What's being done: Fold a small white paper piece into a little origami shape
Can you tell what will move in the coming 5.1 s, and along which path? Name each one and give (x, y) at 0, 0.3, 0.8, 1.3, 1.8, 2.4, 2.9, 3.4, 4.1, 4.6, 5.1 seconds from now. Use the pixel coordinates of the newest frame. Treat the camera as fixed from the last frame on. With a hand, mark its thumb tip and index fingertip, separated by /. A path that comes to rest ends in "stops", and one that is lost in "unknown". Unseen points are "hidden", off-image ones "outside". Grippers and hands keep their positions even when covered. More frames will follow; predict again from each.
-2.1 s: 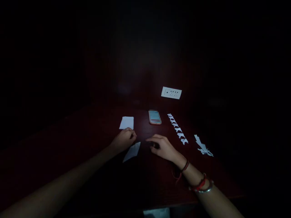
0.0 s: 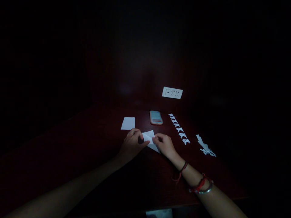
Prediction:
small folded white paper: (151, 140) (151, 141) (151, 143) (152, 146) (156, 155) (155, 155) (157, 153) (155, 153) (151, 148) stops
left hand: (148, 142)/(142, 140) (145, 141)/(143, 140) (146, 146)/(142, 137) (145, 143)/(146, 143) (148, 154)/(149, 147) (148, 153)/(150, 154) (149, 154)/(150, 157) (150, 153)/(147, 150) (146, 144)/(145, 145) (148, 147)/(150, 148) (147, 147)/(151, 147)
right hand: (155, 138)/(153, 141) (155, 140)/(155, 141) (155, 141)/(155, 143) (155, 143)/(153, 130) (157, 145)/(154, 146) (161, 148)/(150, 149) (163, 146)/(154, 145) (158, 145)/(154, 142) (155, 144)/(156, 145) (154, 145)/(155, 149) (156, 143)/(155, 149)

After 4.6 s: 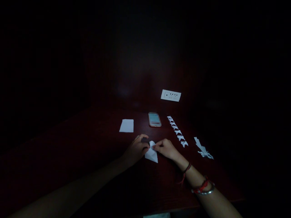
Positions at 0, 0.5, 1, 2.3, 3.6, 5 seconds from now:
right hand: (154, 147)/(154, 151) (155, 145)/(154, 151) (155, 147)/(155, 152) (152, 150)/(152, 147) (153, 144)/(152, 146) (152, 144)/(151, 144)

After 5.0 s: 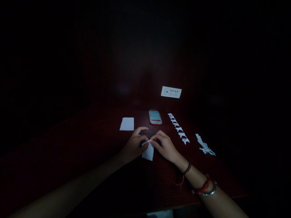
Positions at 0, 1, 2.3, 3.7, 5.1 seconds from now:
small folded white paper: (149, 151) (148, 152) (148, 150) (152, 150) (149, 144)
left hand: (148, 142)/(150, 144) (148, 143)/(149, 146) (146, 141)/(147, 142) (146, 149)/(150, 148) (146, 145)/(144, 141)
right hand: (152, 142)/(151, 142) (154, 143)/(151, 144) (155, 141)/(153, 143) (154, 145)/(152, 144) (155, 143)/(154, 147)

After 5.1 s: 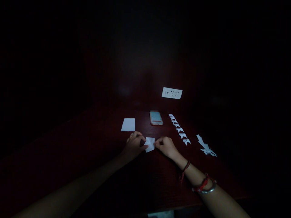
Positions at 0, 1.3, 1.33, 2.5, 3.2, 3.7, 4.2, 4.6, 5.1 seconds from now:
small folded white paper: (150, 144) (147, 144) (147, 144) (149, 147) (149, 148) (149, 149) (148, 149) (147, 150) (146, 150)
left hand: (147, 146)/(145, 141) (144, 145)/(142, 139) (144, 145)/(141, 138) (146, 148)/(151, 147) (145, 150)/(151, 151) (146, 151)/(150, 151) (146, 150)/(150, 150) (144, 152)/(147, 154) (142, 146)/(141, 149)
right hand: (156, 144)/(155, 147) (153, 149)/(150, 147) (153, 149)/(150, 147) (155, 149)/(154, 150) (156, 151)/(153, 152) (156, 151)/(153, 151) (154, 152)/(149, 150) (154, 153)/(147, 150) (152, 154)/(146, 150)

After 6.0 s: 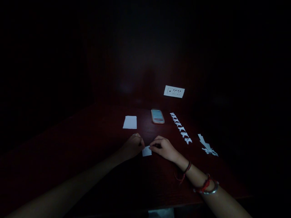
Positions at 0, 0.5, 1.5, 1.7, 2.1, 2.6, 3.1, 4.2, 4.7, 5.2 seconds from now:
small folded white paper: (147, 151) (151, 142) (151, 142) (151, 144) (151, 142) (151, 143) (151, 143) (154, 146) (151, 145) (151, 146)
left hand: (143, 145)/(144, 148) (148, 140)/(149, 141) (150, 141)/(150, 143) (150, 143)/(150, 145) (149, 141)/(149, 143) (150, 142)/(150, 144) (151, 142)/(151, 144) (151, 148)/(153, 147) (150, 146)/(151, 145) (149, 150)/(154, 145)
right hand: (151, 149)/(150, 147) (155, 141)/(154, 142) (154, 142)/(153, 142) (155, 141)/(153, 144) (154, 142)/(152, 142) (154, 142)/(153, 144) (154, 141)/(153, 142) (156, 144)/(155, 145) (155, 149)/(153, 147) (155, 149)/(153, 147)

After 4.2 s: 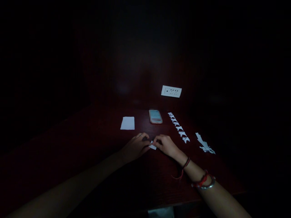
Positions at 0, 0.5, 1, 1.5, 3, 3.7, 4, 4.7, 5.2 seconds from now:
left hand: (149, 148)/(151, 147) (149, 146)/(150, 144) (148, 150)/(152, 145) (147, 152)/(154, 148) (144, 151)/(154, 147) (139, 149)/(152, 147) (139, 149)/(152, 147) (147, 151)/(154, 147) (150, 156)/(155, 149)
right hand: (154, 143)/(154, 144) (154, 148)/(151, 146) (154, 148)/(152, 147) (156, 146)/(155, 148) (157, 145)/(156, 143) (159, 148)/(153, 149) (160, 149)/(154, 150) (157, 145)/(152, 142) (156, 147)/(154, 143)

